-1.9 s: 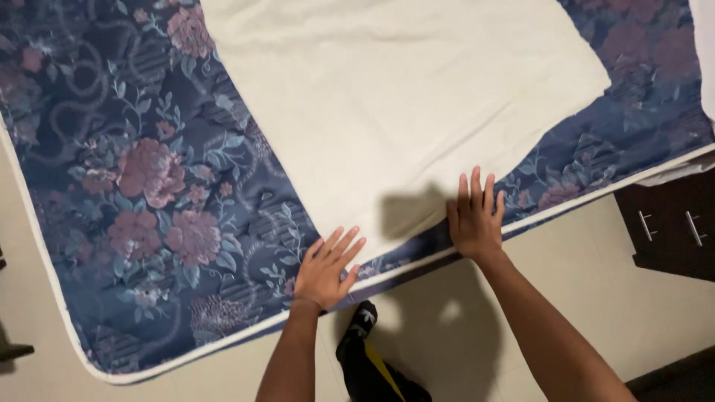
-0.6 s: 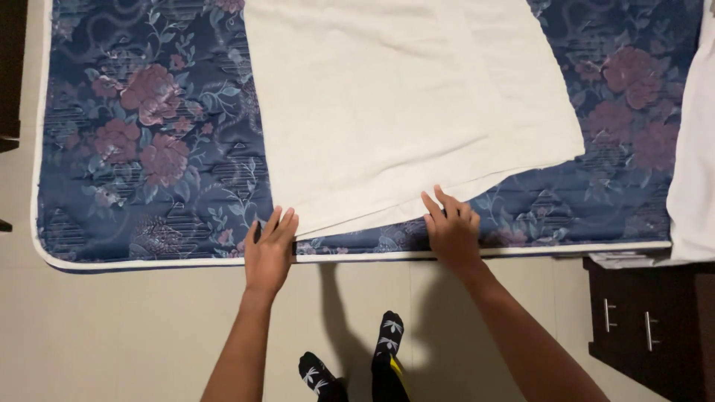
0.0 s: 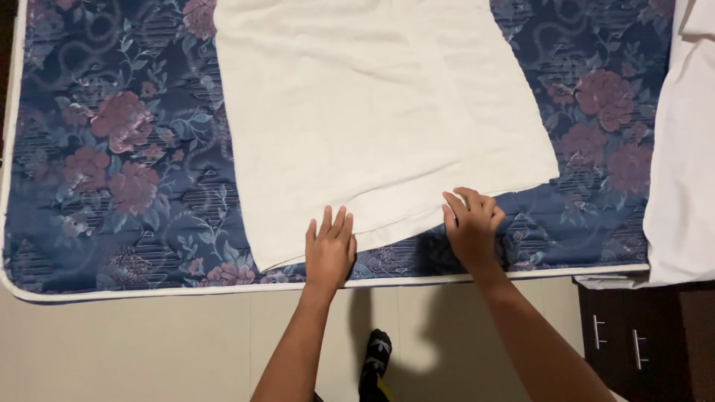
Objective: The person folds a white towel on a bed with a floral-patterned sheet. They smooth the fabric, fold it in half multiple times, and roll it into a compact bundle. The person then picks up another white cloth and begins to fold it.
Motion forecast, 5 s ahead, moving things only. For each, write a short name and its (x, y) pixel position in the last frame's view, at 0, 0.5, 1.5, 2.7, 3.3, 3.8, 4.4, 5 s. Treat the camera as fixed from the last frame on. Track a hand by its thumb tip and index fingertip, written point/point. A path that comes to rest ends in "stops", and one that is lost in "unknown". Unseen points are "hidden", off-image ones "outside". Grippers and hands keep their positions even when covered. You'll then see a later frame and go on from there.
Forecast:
white towel with woven border band: (366, 103) (360, 104) (355, 94) (355, 94) (355, 94) (355, 94) (355, 94) (374, 85)
left hand: (351, 236)/(349, 215) (342, 265)/(347, 243) (385, 268)/(374, 231) (416, 242)/(410, 205) (415, 239)/(406, 205) (430, 234)/(414, 196) (580, 180)/(567, 158) (591, 160)/(576, 148)
right hand: (446, 209)/(446, 195) (447, 229)/(448, 223) (463, 225)/(475, 198) (498, 210)/(531, 170) (503, 209)/(533, 172) (534, 209)/(542, 173) (605, 165)/(592, 135) (592, 180)/(568, 159)

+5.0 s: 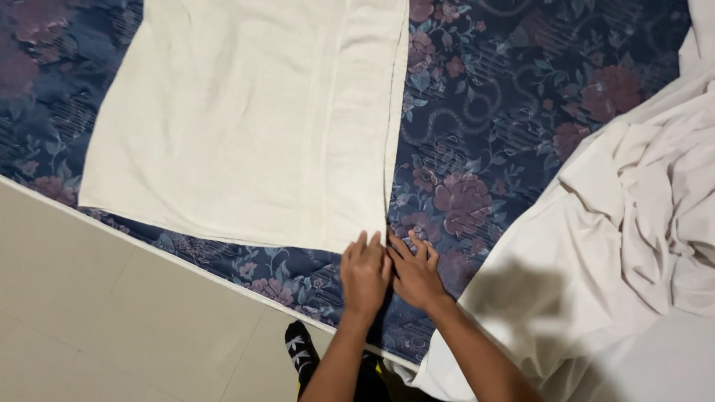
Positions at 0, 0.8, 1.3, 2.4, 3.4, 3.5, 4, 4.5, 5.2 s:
white towel with woven border band: (257, 100) (259, 104) (239, 94) (240, 80) (204, 42) (204, 42) (199, 62) (200, 73) (232, 113)
left hand: (384, 255)/(377, 238) (384, 266)/(378, 249) (377, 164)/(366, 138) (385, 135)/(377, 116) (358, 49)/(352, 35) (356, 43)/(350, 31) (358, 30)/(348, 16) (365, 22)/(357, 8) (347, 72)/(340, 52)
right hand: (392, 273)/(385, 246) (391, 256)/(384, 239) (400, 166)/(397, 137) (391, 144)/(391, 111) (365, 70)/(369, 37) (362, 68)/(367, 37) (356, 77)/(366, 48) (355, 79)/(374, 45) (360, 72)/(374, 37)

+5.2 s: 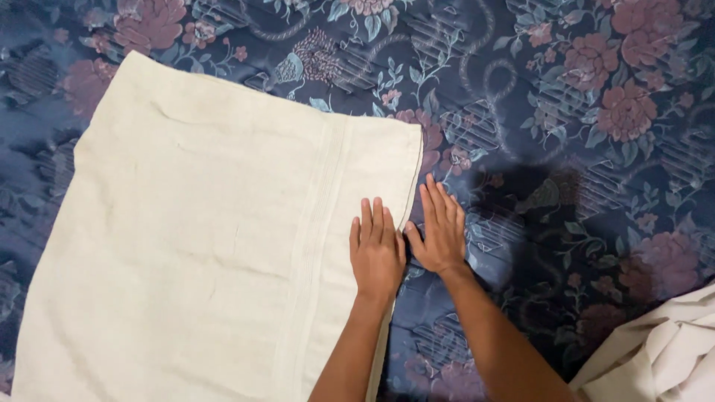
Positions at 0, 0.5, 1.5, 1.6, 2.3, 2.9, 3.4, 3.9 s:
white towel with woven border band: (221, 248) (221, 248) (221, 248) (221, 248) (221, 248) (221, 248) (221, 248) (262, 282)
left hand: (396, 234)/(384, 209) (403, 258)/(388, 227) (442, 360)/(413, 334) (442, 380)/(406, 353) outside/(430, 397) outside outside outside
right hand: (409, 224)/(424, 185) (413, 229)/(422, 187) (449, 296)/(424, 282) (448, 323)/(409, 309) (462, 381)/(428, 365) outside outside outside

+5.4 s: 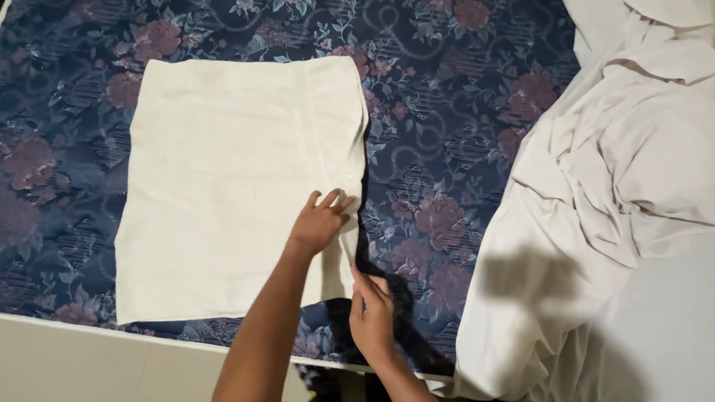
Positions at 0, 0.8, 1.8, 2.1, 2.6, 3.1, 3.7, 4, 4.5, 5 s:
white towel with woven border band: (244, 188) (208, 183) (184, 187) (187, 189) (194, 187) (258, 216) (257, 223) stops
left hand: (343, 224)/(343, 221) (167, 240)/(184, 224) (111, 304)/(114, 278) (136, 331)/(132, 293) (165, 329)/(158, 303) (304, 346)/(297, 320) (220, 343)/(210, 314) (126, 335)/(111, 303) outside (18, 268)/(13, 232)
right hand: (357, 289)/(353, 266) (182, 304)/(170, 282) (166, 323)/(158, 299) (235, 330)/(205, 290) (268, 288)/(240, 273) (391, 272)/(362, 251) (374, 308)/(358, 272) (341, 296)/(334, 257) (282, 311)/(287, 264) (255, 284)/(263, 241)

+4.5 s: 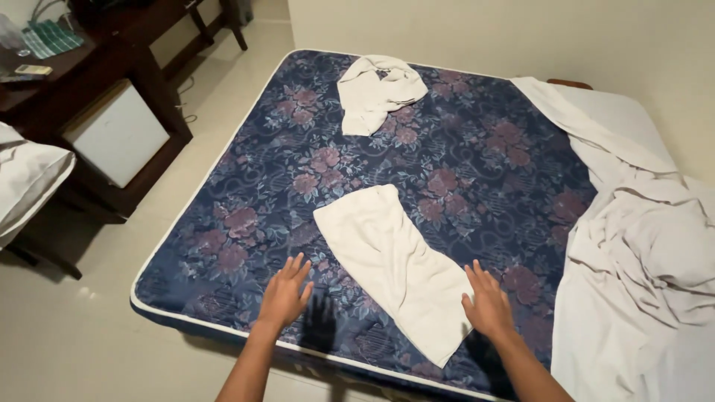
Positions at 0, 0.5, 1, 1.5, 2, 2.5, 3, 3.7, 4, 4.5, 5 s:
white towel with woven border band: (389, 268) (389, 268) (389, 268) (389, 268) (389, 268) (383, 262) (385, 271) (387, 285) (387, 268) stops
left hand: (310, 286)/(309, 264) (312, 257)/(312, 237) (329, 233)/(331, 214) (340, 218)/(342, 204) (353, 207)/(357, 197) (366, 215)/(370, 183) (334, 216)/(348, 190) (294, 213)/(306, 204) (301, 218)/(306, 194) (330, 247)/(346, 225) (338, 255)/(348, 239)
right hand: (464, 296)/(469, 265) (443, 280)/(450, 254) (405, 251)/(410, 229) (378, 227)/(386, 211) (370, 218)/(379, 203) (366, 206)/(371, 190) (340, 229)/(362, 199) (323, 239)/(325, 211) (326, 239)/(334, 212) (360, 270)/(372, 250) (382, 288)/(390, 270)

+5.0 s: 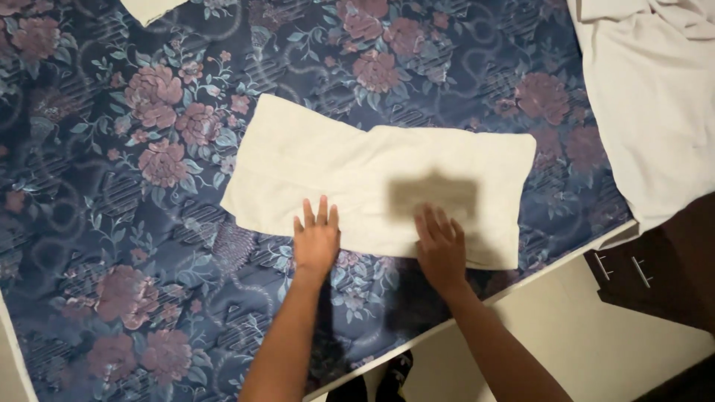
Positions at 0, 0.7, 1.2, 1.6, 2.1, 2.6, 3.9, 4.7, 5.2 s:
left hand: (336, 232)/(332, 206) (402, 266)/(406, 228) (460, 265)/(462, 227) (464, 264)/(466, 226) (473, 282)/(486, 246) (405, 246)/(402, 214) (280, 130)/(277, 128) (309, 186)/(294, 157) (314, 207)/(299, 177)
right hand: (424, 239)/(419, 214) (472, 252)/(482, 220) (509, 262)/(521, 223) (543, 265)/(542, 230) (552, 279)/(545, 245) (490, 259)/(494, 228) (392, 191)/(397, 165) (397, 194)/(402, 167) (399, 192)/(406, 162)

